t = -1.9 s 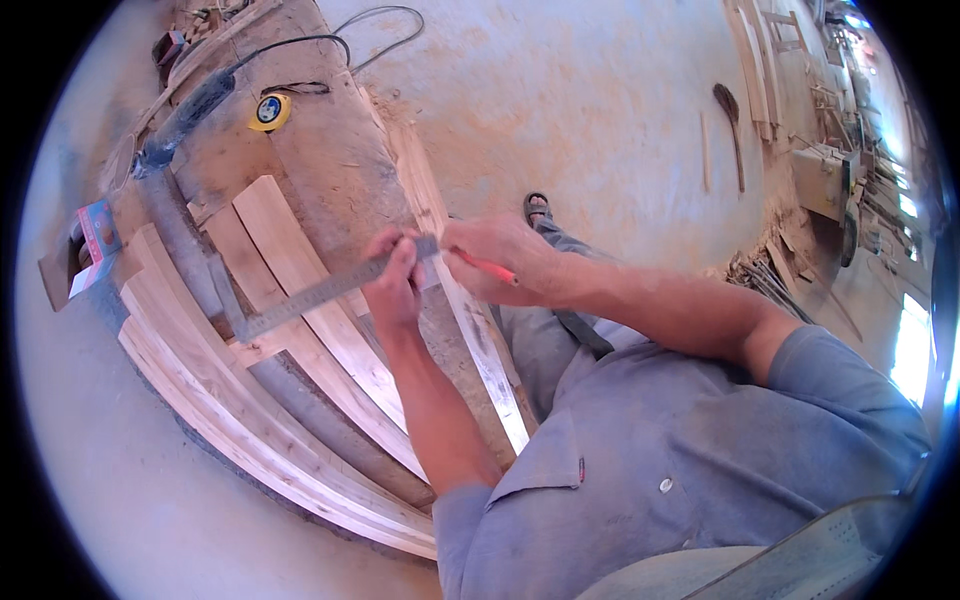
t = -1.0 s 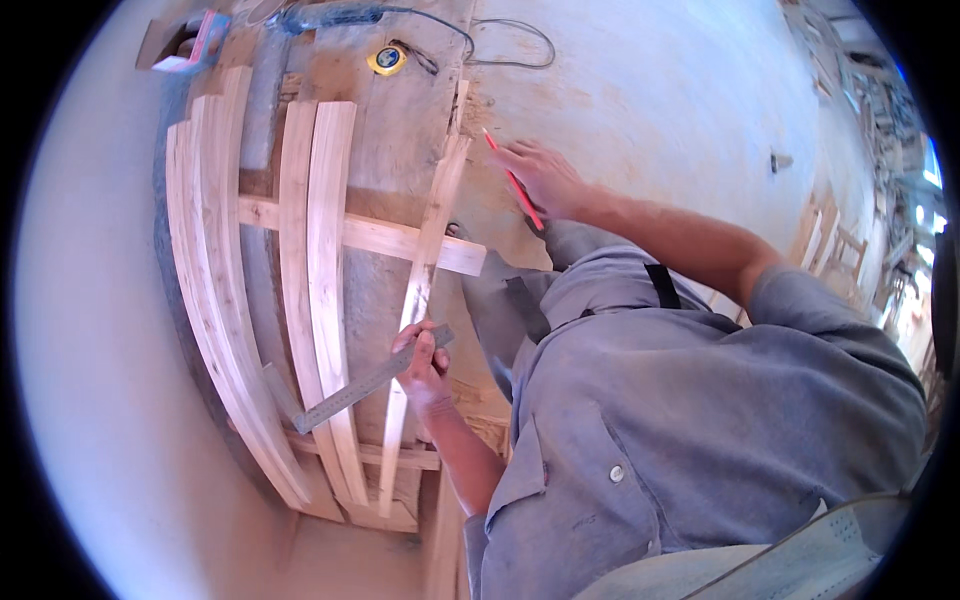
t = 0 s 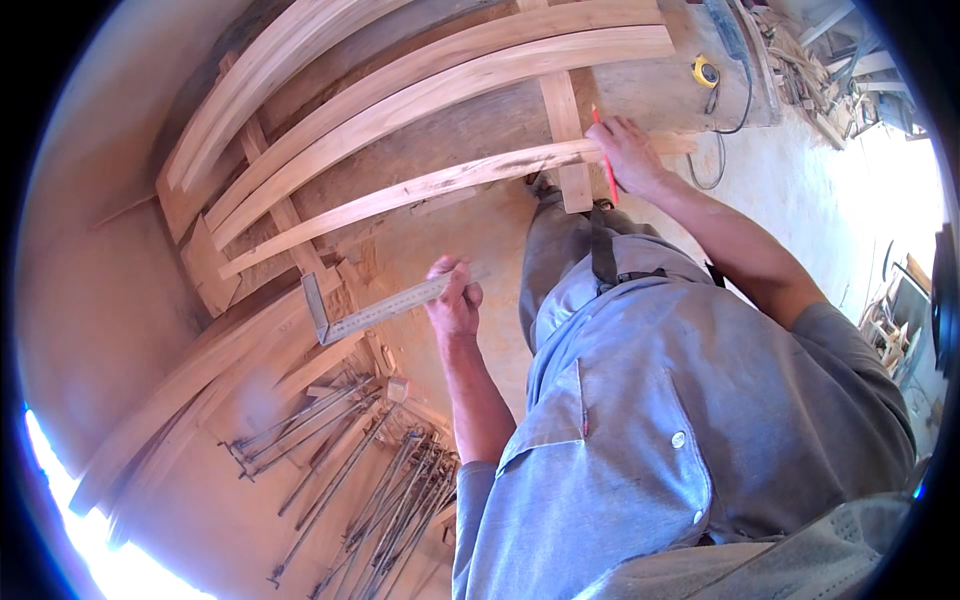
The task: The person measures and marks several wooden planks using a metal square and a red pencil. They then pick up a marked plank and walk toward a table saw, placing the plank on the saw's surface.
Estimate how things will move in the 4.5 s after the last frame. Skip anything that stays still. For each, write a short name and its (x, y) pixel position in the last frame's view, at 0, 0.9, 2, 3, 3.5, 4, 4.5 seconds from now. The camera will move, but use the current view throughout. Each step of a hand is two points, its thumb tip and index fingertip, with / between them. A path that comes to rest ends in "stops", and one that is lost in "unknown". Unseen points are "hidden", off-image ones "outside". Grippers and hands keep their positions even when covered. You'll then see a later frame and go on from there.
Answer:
metal try square: (375, 312) (298, 295) (185, 257) (247, 205) (269, 193) stops
red pencil: (606, 157) (642, 246) (356, 324) (324, 281) (280, 312) (288, 288) (288, 287)
long curved wooden plank with knots: (450, 178) (471, 164) stops
left hand: (462, 267)/(455, 257) (367, 265)/(362, 254) (240, 267)/(241, 252) (290, 251)/(300, 235) (306, 233)/(314, 219) stops
right hand: (605, 152)/(596, 137) (631, 237)/(639, 221) (358, 311)/(356, 298) (329, 278)/(324, 271) (276, 299)/(286, 291) (288, 275)/(296, 273) (289, 272)/(293, 272)

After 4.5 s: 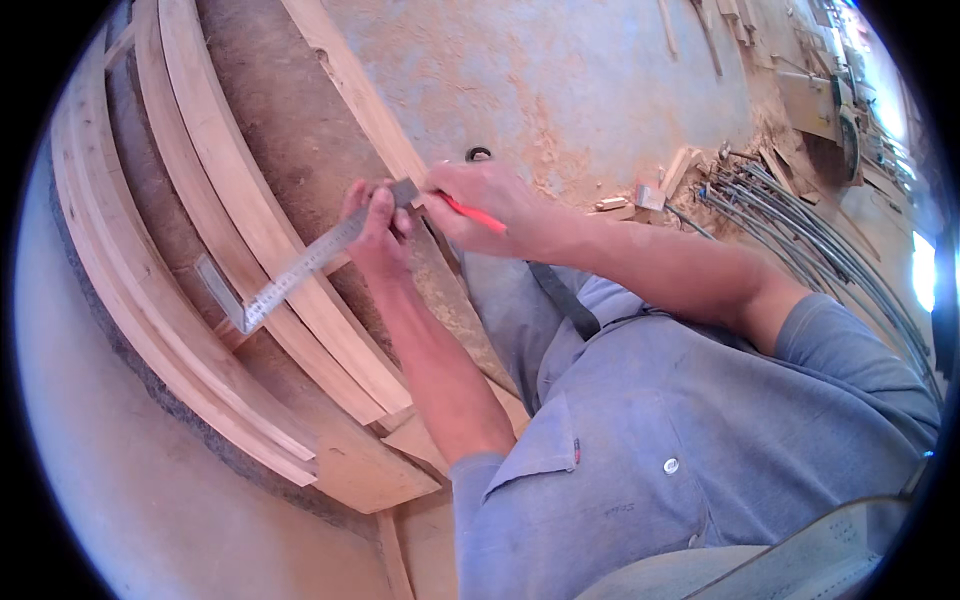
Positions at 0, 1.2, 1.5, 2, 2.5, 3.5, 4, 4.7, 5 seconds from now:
metal try square: (300, 270) (468, 374) (503, 343) (613, 284) (573, 177) (538, 182) (535, 176) (540, 144) (554, 155)
red pencil: (468, 211) (491, 62) (402, 40) (302, 43) (322, 92) (381, 229) (386, 226) (326, 87) (287, 119)
long curved wooden plank with knots: (324, 45) (324, 45) (324, 45) (271, 7) (304, 65) (333, 100) (333, 100) (321, 85) (302, 73)
left hand: (384, 195)/(363, 181) (463, 264)/(440, 273) (468, 254)/(452, 263) (531, 255)/(526, 269) (482, 210)/(493, 220) (453, 240)/(466, 248) (449, 233)/(460, 242) (448, 178)/(457, 192) (470, 190)/(476, 196)
right hand: (433, 205)/(436, 201) (490, 74)/(475, 70) (404, 42)/(378, 53) (311, 38)/(289, 59) (344, 84)/(318, 112) (412, 231)/(406, 238) (416, 230)/(416, 237) (340, 85)/(326, 111) (322, 96)/(303, 118)

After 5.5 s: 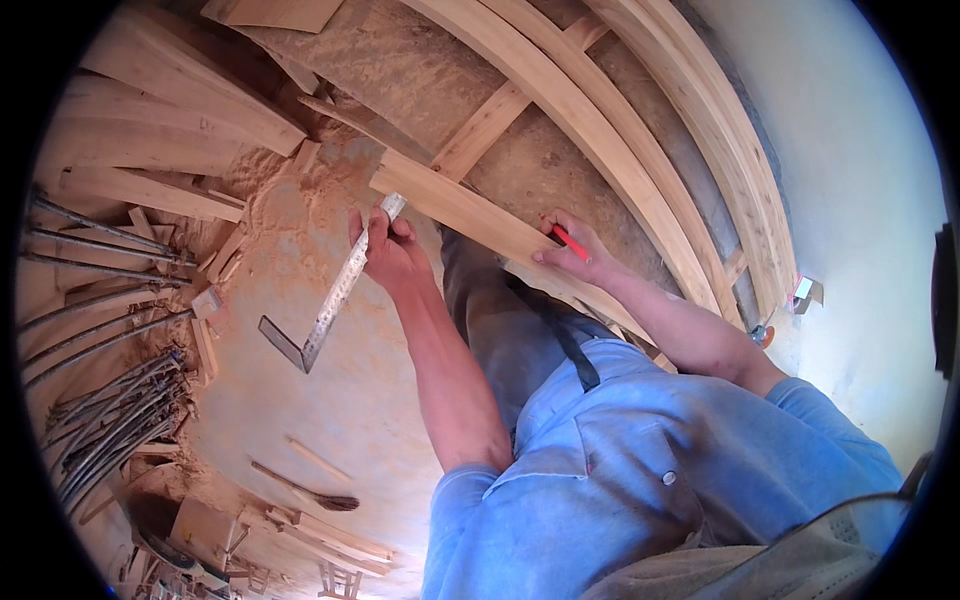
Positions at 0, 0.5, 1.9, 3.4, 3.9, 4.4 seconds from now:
metal try square: (336, 297) (330, 284) (365, 421) (555, 565) (657, 525) (772, 545)
red pencil: (569, 242) (551, 238) (610, 285) (583, 443) (629, 439) (691, 468)
long curved wooden plank with knots: (562, 270) (550, 268) (578, 264) (673, 351) stops
left hand: (378, 213)/(360, 208) (365, 205)/(345, 205) (418, 315)/(398, 299) (490, 434)/(479, 421) (567, 465)/(571, 458) (661, 477)/(654, 463)
right hand: (537, 258)/(547, 236) (515, 244)/(520, 221) (600, 297)/(603, 274) (580, 445)/(583, 441) (623, 442)/(621, 440) (687, 465)/(685, 458)

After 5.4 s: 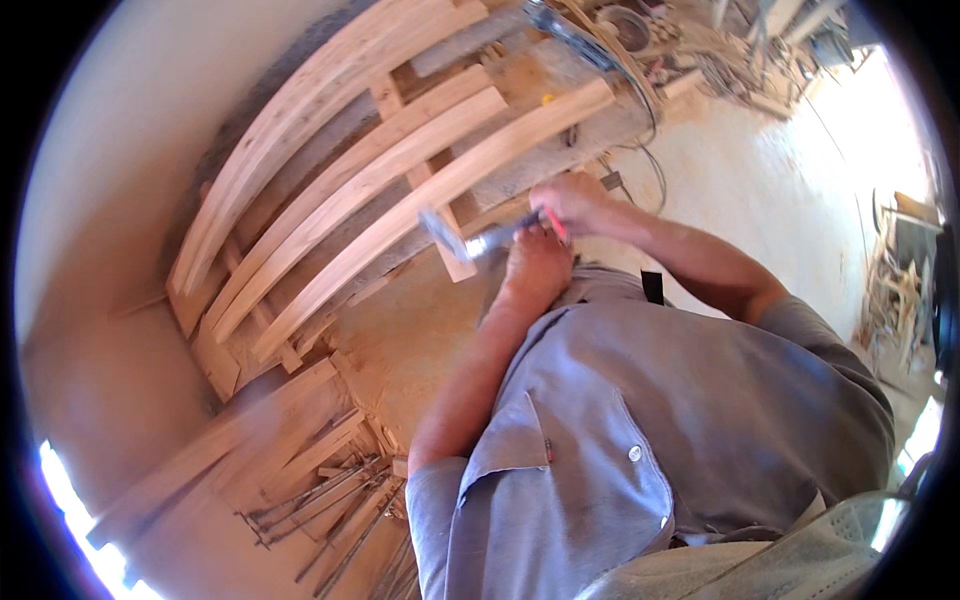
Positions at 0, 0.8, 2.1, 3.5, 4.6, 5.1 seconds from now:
metal try square: (487, 240) (534, 75) (531, 68) stops
red pencil: (555, 223) (590, 75) (635, 350) hidden hidden hidden
long curved wooden plank with knots: (420, 202) (394, 222) (837, 405) stops
left hand: (561, 252)/(557, 246) (453, 207)/(455, 183) (746, 562)/(745, 549) (661, 530)/(661, 524) (617, 544)/(613, 542) (602, 547)/(596, 547)
right hand: (546, 215)/(547, 211) (586, 86)/(584, 72) (640, 346)/(639, 338) (588, 367)/(593, 363) stops

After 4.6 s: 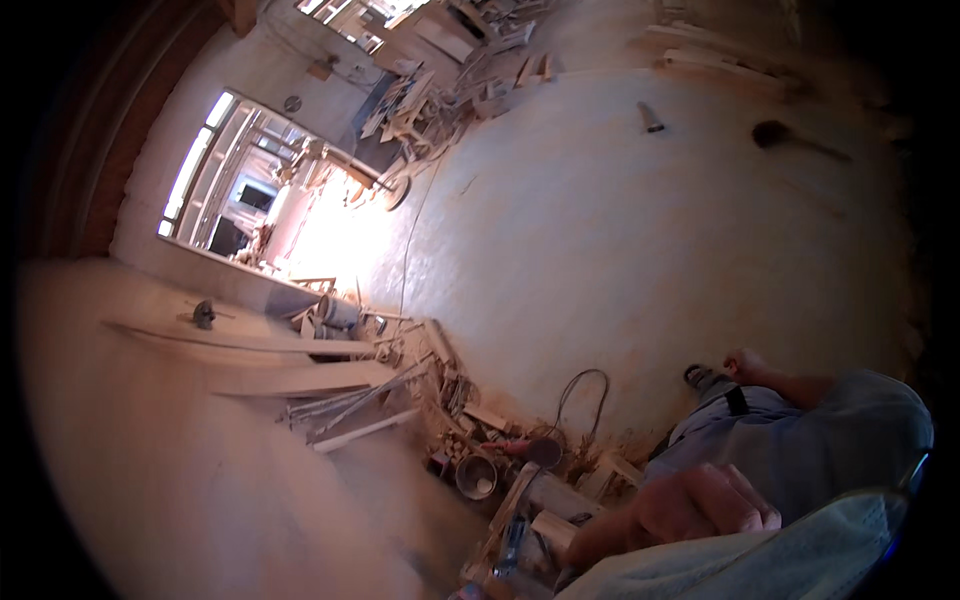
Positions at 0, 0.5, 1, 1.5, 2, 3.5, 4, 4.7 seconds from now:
red pencil: hidden hidden (758, 325) (722, 337) (721, 361) hidden hidden hidden
long curved wooden plank with knots: (544, 576) (544, 576) (544, 576) (650, 586) (686, 581) (612, 359) (520, 189) (538, 118)
left hand: (748, 526)/(753, 520) (762, 522)/(770, 514) (825, 474)/(836, 457) (660, 562)/(629, 577) (727, 575)/(722, 579) (629, 323)/(619, 322) (560, 178)/(559, 183) (524, 100)/(525, 106)
right hand: (730, 369)/(725, 370) (729, 372)/(724, 373) (740, 349)/(738, 349) (721, 346)/(716, 347) (718, 368)/(713, 366) (763, 290)/(764, 293) (743, 219)/(745, 228) (690, 82)/(691, 88)

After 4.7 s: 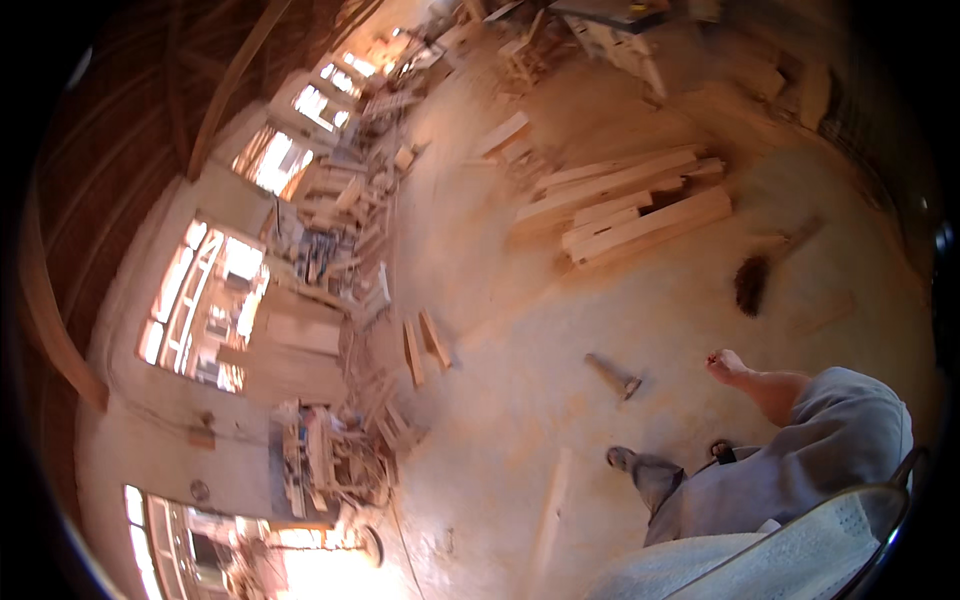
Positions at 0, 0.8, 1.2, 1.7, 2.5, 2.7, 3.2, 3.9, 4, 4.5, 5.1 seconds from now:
red pencil: hidden (599, 316) (432, 218) (300, 191) (313, 180) (311, 187) (343, 209) (366, 214) (359, 229) (315, 268) (310, 302)
long curved wooden plank with knots: (543, 555) (445, 445) (410, 414) (375, 365) (378, 315) (372, 313) (352, 299) (329, 311) (328, 315) (324, 328) (318, 342)
short wood block covered in shavings: hidden hidden hidden hidden (317, 268) (317, 268) (317, 268) (317, 268) (317, 268) (322, 262) (320, 293)
left hand: (515, 557)/(516, 552) (439, 485)/(444, 486) (401, 446)/(407, 450) (367, 389)/(372, 394) (377, 333)/(383, 340) (373, 327)/(378, 334) (347, 312)/(353, 318) (324, 316)/(329, 321) (323, 321)/(328, 326) (320, 337)/(325, 340) (315, 342)/(322, 346)
right hand: (712, 360)/(715, 366) (591, 321)/(600, 327) (427, 228)/(428, 228) (301, 199)/(300, 196) (313, 184)/(312, 182) (310, 191)/(309, 188) (343, 213)/(345, 213) (363, 221)/(365, 221) (358, 230)/(360, 231) (317, 264)/(313, 267) (314, 297)/(315, 298)

